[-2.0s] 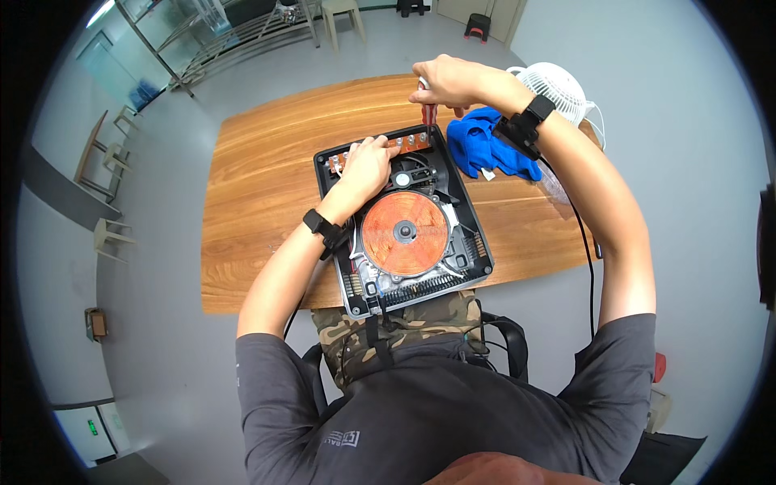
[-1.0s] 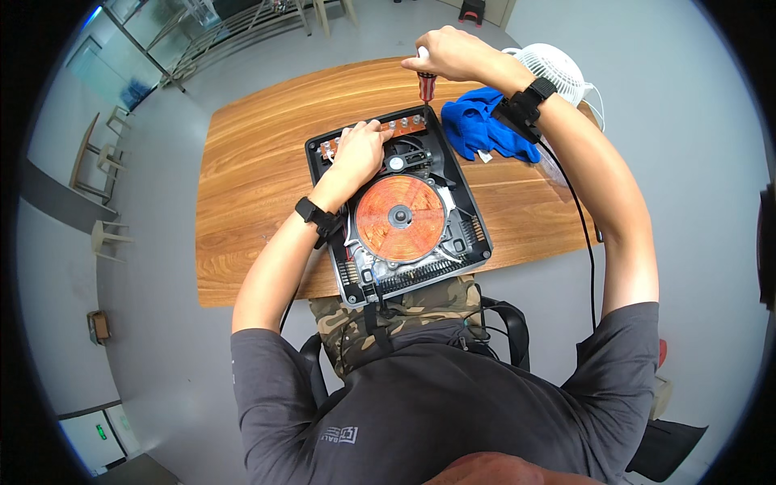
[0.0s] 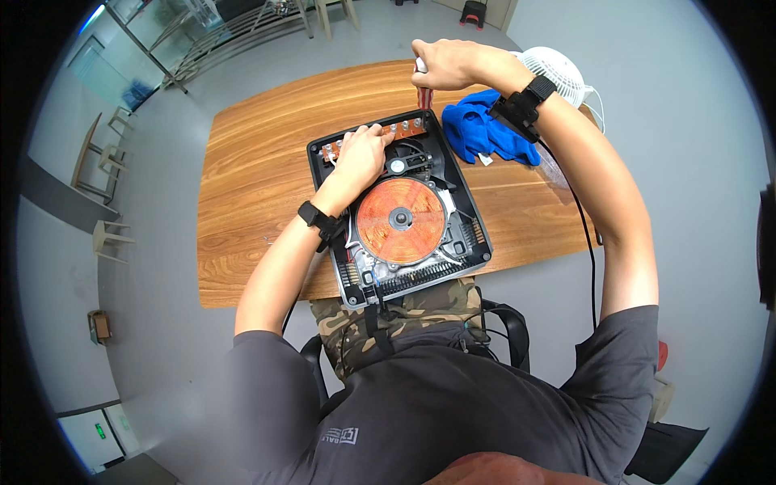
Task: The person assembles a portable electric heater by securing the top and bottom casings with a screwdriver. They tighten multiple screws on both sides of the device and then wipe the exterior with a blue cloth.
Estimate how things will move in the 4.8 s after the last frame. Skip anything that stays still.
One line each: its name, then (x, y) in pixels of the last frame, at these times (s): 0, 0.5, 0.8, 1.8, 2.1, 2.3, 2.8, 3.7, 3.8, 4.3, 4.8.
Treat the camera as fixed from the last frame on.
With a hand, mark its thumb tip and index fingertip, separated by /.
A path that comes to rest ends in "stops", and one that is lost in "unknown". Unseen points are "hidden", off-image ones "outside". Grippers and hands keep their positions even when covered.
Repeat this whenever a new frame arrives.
right hand: (411, 73)/(425, 62) (415, 80)/(436, 66) (410, 70)/(444, 80) (421, 83)/(418, 60) (417, 84)/(433, 71) (417, 86)/(430, 70) (413, 72)/(433, 69) (421, 88)/(415, 66) (417, 90)/(417, 73) (416, 80)/(421, 62) (413, 79)/(437, 77)

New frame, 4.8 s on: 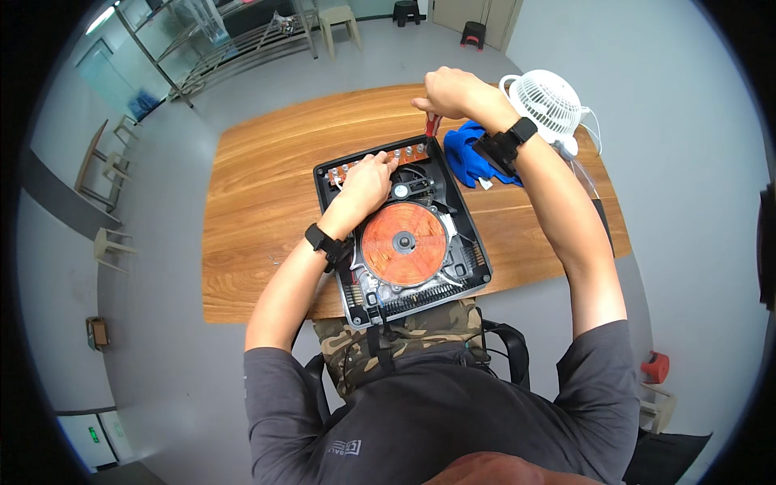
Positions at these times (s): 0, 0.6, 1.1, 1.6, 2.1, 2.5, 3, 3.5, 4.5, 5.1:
red-handled screwdriver: (433, 122) (433, 125) (434, 127) (437, 128) (444, 123) (458, 116) (464, 122) (460, 124) (458, 128) (457, 130)
left hand: (385, 183)/(393, 161) (372, 176)/(378, 164) (262, 246)/(262, 240) (273, 262)/(272, 255) (341, 257)/(338, 255) (355, 245)/(346, 246) (262, 267)/(263, 260) (275, 268)/(274, 261) (276, 257)/(274, 255) (278, 255)/(275, 250)
right hand: (416, 105)/(439, 103) (424, 109)/(443, 99) (425, 108)/(445, 99) (428, 110)/(449, 99) (440, 107)/(458, 94) (453, 106)/(470, 93) (459, 108)/(478, 99) (456, 107)/(477, 104) (452, 111)/(472, 101) (452, 123)/(472, 112)

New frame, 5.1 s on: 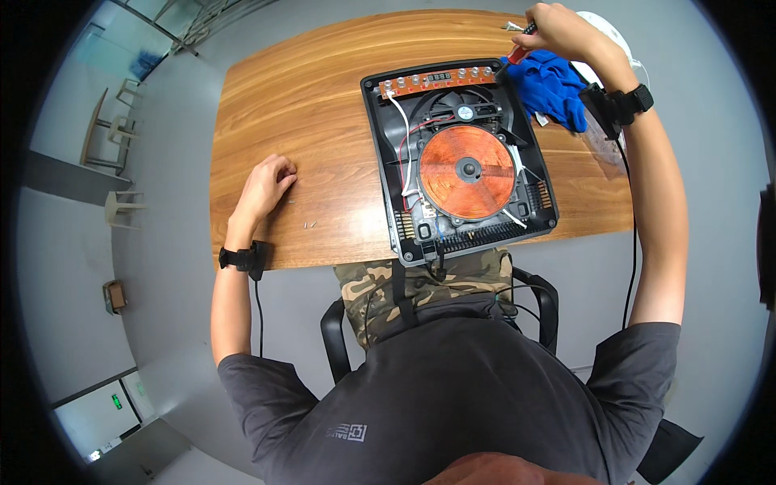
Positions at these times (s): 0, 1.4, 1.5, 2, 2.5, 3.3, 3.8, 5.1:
red-handled screwdriver: (519, 52) (489, 32) (452, 12) outside (487, 25) hidden hidden (532, 66)
black cooker base casing with copper coil: (460, 158) (428, 143) (390, 141) (283, 157) (357, 128) (546, 104) (523, 99) (459, 155)
left hand: (293, 178)/(289, 172) (338, 153)/(346, 154) (296, 158)/(305, 162) (205, 197)/(216, 199) (277, 167)/(290, 167) (478, 166)/(504, 179) (436, 146)/(454, 149) (386, 155)/(396, 159)
right hand: (516, 43)/(536, 38) (486, 18)/(509, 11) outside outside (485, 9)/(508, 7) (582, 32)/(591, 38) (567, 20)/(578, 24) (547, 68)/(548, 74)

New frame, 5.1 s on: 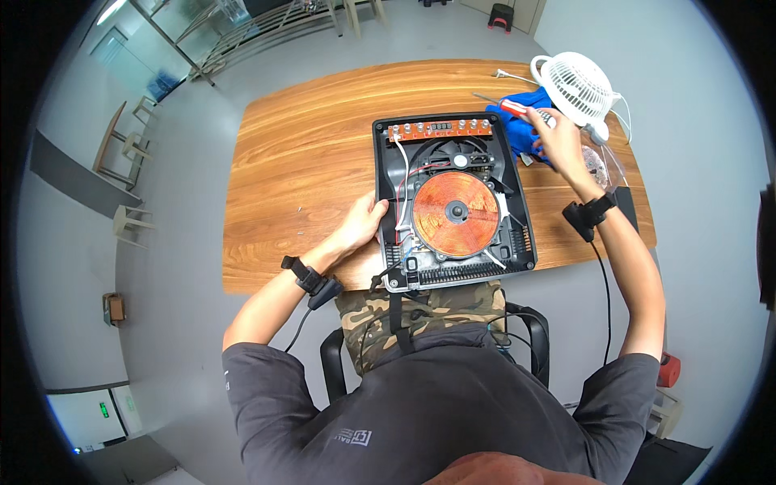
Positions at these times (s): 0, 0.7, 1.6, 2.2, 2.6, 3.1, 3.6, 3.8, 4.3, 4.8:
red-handled screwdriver: (515, 109) (479, 141) (481, 140) (478, 144) (491, 131) (533, 150) (533, 156) (533, 156) (525, 174) (525, 174)
left hand: (386, 200)/(395, 203) (352, 200)/(356, 208) (312, 224)/(312, 223) (392, 223)/(378, 231) (398, 224)/(385, 242) (396, 223)/(389, 237) (381, 249)/(378, 259) (378, 282)/(379, 272) (395, 298)/(401, 274) (421, 301)/(413, 284)
right hand: (528, 110)/(531, 115) (493, 156)/(504, 148) (492, 159)/(504, 149) (489, 161)/(502, 150) (499, 153)/(514, 145) (534, 172)/(550, 166) (533, 172)/(552, 170) (536, 165)/(553, 166) (488, 178)/(491, 169) (430, 254)/(423, 246)

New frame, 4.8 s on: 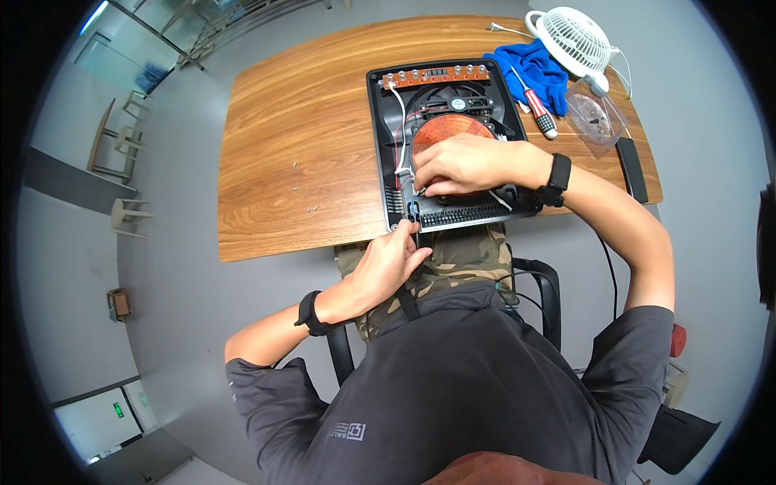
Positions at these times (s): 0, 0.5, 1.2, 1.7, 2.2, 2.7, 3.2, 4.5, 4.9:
black cooker base casing with copper coil: (452, 139) (452, 139) (455, 140) (450, 129) (426, 122) (382, 140) (320, 144) (299, 110) (347, 116)
black cooker top panel with cream lining: hidden hidden hidden hidden (414, 195) (414, 195) (414, 195) (450, 151) (452, 155)
left hand: (424, 250)/(416, 232) (412, 235)/(408, 224) (488, 182)/(478, 159) (526, 122)/(480, 91) (484, 91)/(431, 72) (368, 66)/(374, 59) (278, 130)/(281, 119) (208, 136)/(229, 130) (250, 129)/(271, 128)
right hand: (433, 195)/(425, 189) (428, 198)/(421, 195) (513, 113)/(528, 117) (507, 71)/(523, 80) (439, 23)/(464, 36) (406, 16)/(429, 44) (420, 75)/(436, 97) (499, 114)/(498, 119) (481, 106)/(480, 109)

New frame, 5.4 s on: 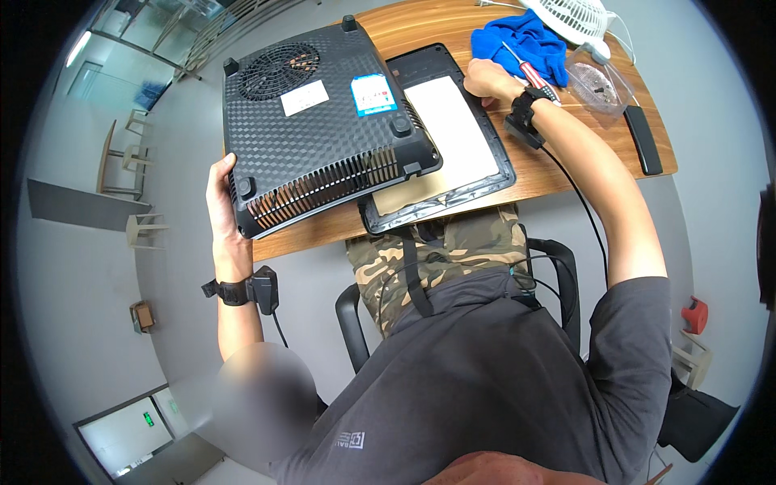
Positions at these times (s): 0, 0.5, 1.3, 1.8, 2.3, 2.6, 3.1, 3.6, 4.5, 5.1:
black cooker base casing with copper coil: (321, 121) (324, 124) (391, 118) stops
black cooker top panel with cream lining: (443, 137) (435, 121) (409, 204) (409, 204) hidden hidden hidden hidden hidden hidden
left hand: (226, 155)/(247, 150) (234, 160)/(254, 154) (321, 145)/(333, 137) (338, 141)/(330, 130) (338, 144)/(325, 136) (341, 147)/(320, 132) (353, 150)/(323, 133) (353, 151)/(330, 133) (363, 162)/(340, 128) (397, 196)/(380, 132)
right hand: (470, 82)/(476, 88) (471, 72)/(473, 80) (426, 59)/(452, 82) (422, 61)/(451, 81) (421, 64)/(450, 79) (422, 66)/(451, 81) (431, 66)/(460, 77) (430, 68)/(461, 71) (431, 62)/(452, 79) (428, 51)/(440, 71)

